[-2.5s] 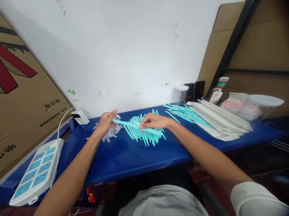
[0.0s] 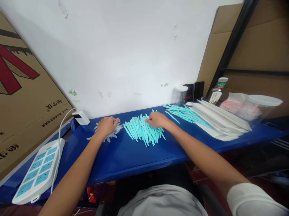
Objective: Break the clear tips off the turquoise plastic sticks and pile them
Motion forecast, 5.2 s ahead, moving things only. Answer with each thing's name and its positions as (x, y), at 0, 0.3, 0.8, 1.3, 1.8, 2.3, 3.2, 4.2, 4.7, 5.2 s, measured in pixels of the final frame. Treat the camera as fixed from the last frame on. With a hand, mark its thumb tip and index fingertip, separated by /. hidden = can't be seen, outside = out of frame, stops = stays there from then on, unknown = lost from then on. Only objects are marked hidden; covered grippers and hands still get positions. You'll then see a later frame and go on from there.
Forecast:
bunch of turquoise sticks: hidden hidden hidden hidden (175, 109) (179, 109) (151, 113) (150, 115) (145, 120) (150, 114)
left hand: (119, 119)/(113, 128) (115, 121)/(111, 124) (119, 119)/(116, 122) (121, 120)/(117, 123) (121, 120)/(117, 124) (121, 120)/(118, 124) (129, 118)/(130, 124) (127, 117)/(128, 118) (134, 122)/(136, 122) (114, 115)/(113, 118)
right hand: (146, 120)/(154, 124) (165, 110)/(169, 108) (169, 115)/(174, 109) (171, 113)/(175, 110) (174, 110)/(175, 109) (176, 109)/(180, 112) (149, 113)/(155, 117) (147, 115)/(153, 121) (142, 121)/(150, 125) (146, 114)/(157, 116)

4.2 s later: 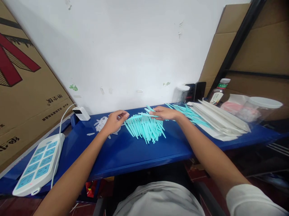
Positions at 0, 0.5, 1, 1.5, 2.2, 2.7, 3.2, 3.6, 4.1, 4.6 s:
bunch of turquoise sticks: (151, 113) (146, 118) (151, 112) (145, 115) (149, 109) (144, 115) (142, 115) (148, 108) (146, 109) (142, 115)
left hand: (129, 115)/(129, 116) (135, 119)/(137, 119) (115, 112)/(114, 114) (137, 121)/(139, 117) (112, 114)/(110, 115) (134, 120)/(137, 118) (133, 121)/(138, 119) (109, 110)/(111, 112) (117, 114)/(117, 113) (134, 120)/(135, 119)
right hand: (148, 113)/(154, 119) (143, 119)/(151, 123) (148, 112)/(158, 115) (143, 115)/(153, 118) (148, 108)/(154, 112) (141, 114)/(150, 118) (140, 116)/(149, 119) (148, 107)/(154, 112) (146, 108)/(153, 113) (142, 116)/(150, 119)

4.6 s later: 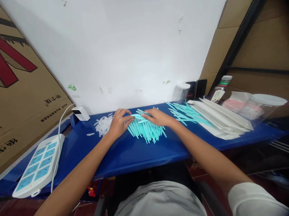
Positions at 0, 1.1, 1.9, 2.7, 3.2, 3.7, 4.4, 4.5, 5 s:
bunch of turquoise sticks: (142, 115) (149, 109) (140, 114) (143, 111) (137, 113) (136, 116) (135, 119) (135, 119) (145, 111)
left hand: (134, 119)/(135, 118) (137, 126)/(137, 127) (138, 122)/(140, 122) (134, 117)/(134, 117) (136, 115)/(135, 120) (134, 113)/(134, 118) (131, 113)/(132, 118) (131, 113)/(132, 119) (135, 118)/(134, 124)
right hand: (142, 116)/(150, 119) (149, 108)/(153, 113) (140, 115)/(144, 120) (143, 111)/(148, 116) (136, 116)/(141, 120) (137, 120)/(140, 120) (142, 123)/(138, 121) (142, 124)/(138, 121) (143, 112)/(147, 117)

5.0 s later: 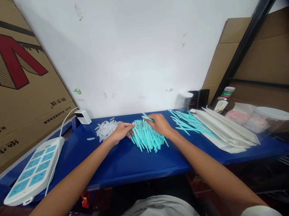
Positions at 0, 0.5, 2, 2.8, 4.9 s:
left hand: (137, 124)/(136, 131) (136, 123)/(134, 122) (140, 125)/(139, 127) (139, 124)/(139, 124) (127, 126)/(127, 120)
right hand: (145, 119)/(149, 124) (142, 123)/(153, 127) (140, 127)/(141, 125) (140, 132)/(141, 132) (178, 129)/(179, 113)

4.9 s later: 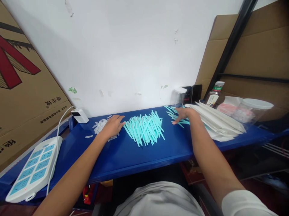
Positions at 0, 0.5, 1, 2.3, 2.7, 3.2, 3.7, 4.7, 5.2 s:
bunch of turquoise sticks: (177, 116) (177, 115) (175, 114) (174, 102) (169, 107) (165, 104) (147, 113) (155, 107) (156, 115)
left hand: (124, 122)/(125, 117) (125, 124)/(125, 118) (126, 125)/(126, 121) (127, 126)/(127, 124) (127, 125)/(127, 124) (127, 121)/(127, 118) (133, 119)/(134, 118) (113, 115)/(112, 117) (114, 121)/(112, 122)
right hand: (174, 124)/(174, 108) (173, 121)/(175, 113) (172, 120)/(175, 117) (168, 100)/(169, 103) (165, 108)/(170, 109) (164, 108)/(167, 110) (144, 123)/(145, 122) (155, 114)/(157, 114) (156, 122)/(161, 119)

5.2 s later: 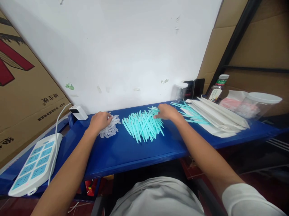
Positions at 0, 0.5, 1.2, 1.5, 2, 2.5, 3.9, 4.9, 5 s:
bunch of turquoise sticks: (155, 111) (144, 116) (145, 114) (146, 111) (153, 102) (146, 110) (144, 116) (155, 110) (155, 110)
left hand: (113, 117)/(111, 118) (133, 116)/(133, 117) (130, 113)/(129, 115) (128, 112)/(127, 113) (126, 111)/(125, 111) (130, 114)/(129, 113) (131, 115)/(129, 115) (120, 110)/(118, 110) (120, 110)/(119, 111)
right hand: (155, 118)/(160, 115) (139, 124)/(144, 125) (140, 119)/(145, 121) (142, 114)/(145, 117) (147, 105)/(149, 107) (142, 118)/(142, 115) (140, 124)/(150, 122) (155, 115)/(159, 112) (157, 114)/(159, 112)

